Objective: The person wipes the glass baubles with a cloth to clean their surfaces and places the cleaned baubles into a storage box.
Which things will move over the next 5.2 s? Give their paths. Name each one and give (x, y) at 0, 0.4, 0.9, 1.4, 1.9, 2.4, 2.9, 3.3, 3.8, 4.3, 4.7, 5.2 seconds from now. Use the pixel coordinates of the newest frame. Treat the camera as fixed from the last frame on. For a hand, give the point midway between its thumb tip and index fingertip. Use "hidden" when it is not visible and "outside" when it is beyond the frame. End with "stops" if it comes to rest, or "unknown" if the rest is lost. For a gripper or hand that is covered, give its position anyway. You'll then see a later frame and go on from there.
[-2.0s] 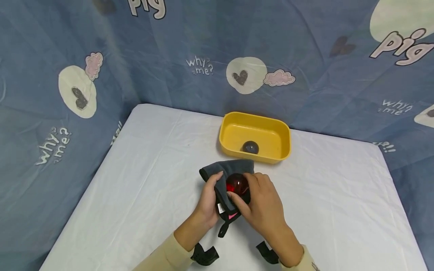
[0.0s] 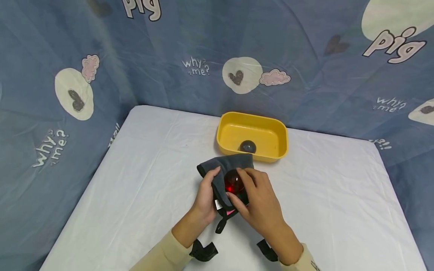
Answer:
right hand: (226, 181) (230, 180) (226, 180) (229, 180) (230, 180) (228, 183) (233, 185) (236, 179) (230, 183) (233, 178) (230, 183) (231, 182)

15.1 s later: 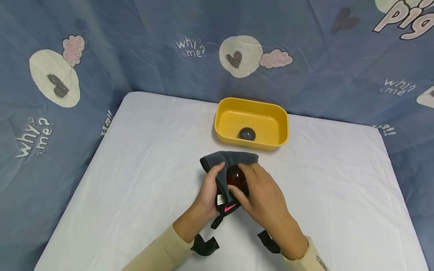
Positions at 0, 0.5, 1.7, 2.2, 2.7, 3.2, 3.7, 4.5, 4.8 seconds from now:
right hand: (227, 176) (232, 178) (232, 175) (233, 174) (235, 170) (233, 174) (233, 173) (234, 174) (238, 178)

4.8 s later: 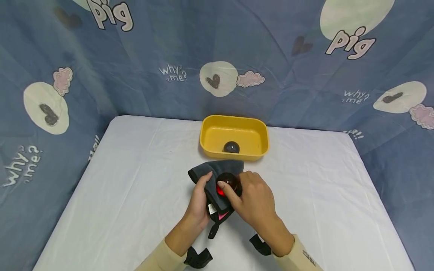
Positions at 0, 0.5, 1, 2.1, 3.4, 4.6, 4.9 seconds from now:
red glass ball: (227, 184) (226, 185) (226, 186) (227, 189) (224, 190) (227, 196) (228, 197)
dark gray folded cloth: (217, 189) (217, 188) (218, 191) (217, 193) (217, 192) (219, 198) (219, 199)
left hand: (209, 171) (208, 170) (209, 172) (212, 174) (211, 174) (213, 177) (215, 179)
right hand: (223, 187) (217, 185) (218, 185) (217, 190) (217, 189) (218, 194) (218, 196)

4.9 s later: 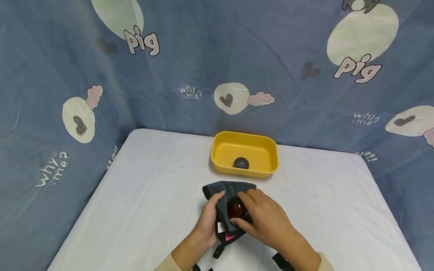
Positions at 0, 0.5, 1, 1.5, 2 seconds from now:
red glass ball: (237, 208) (237, 210) (234, 215) (257, 178) (263, 161)
dark gray folded cloth: (229, 210) (229, 212) (229, 211) (228, 216) (222, 224)
left hand: (225, 191) (225, 193) (224, 195) (217, 197) (213, 203)
right hand: (227, 207) (227, 207) (227, 207) (252, 173) (255, 159)

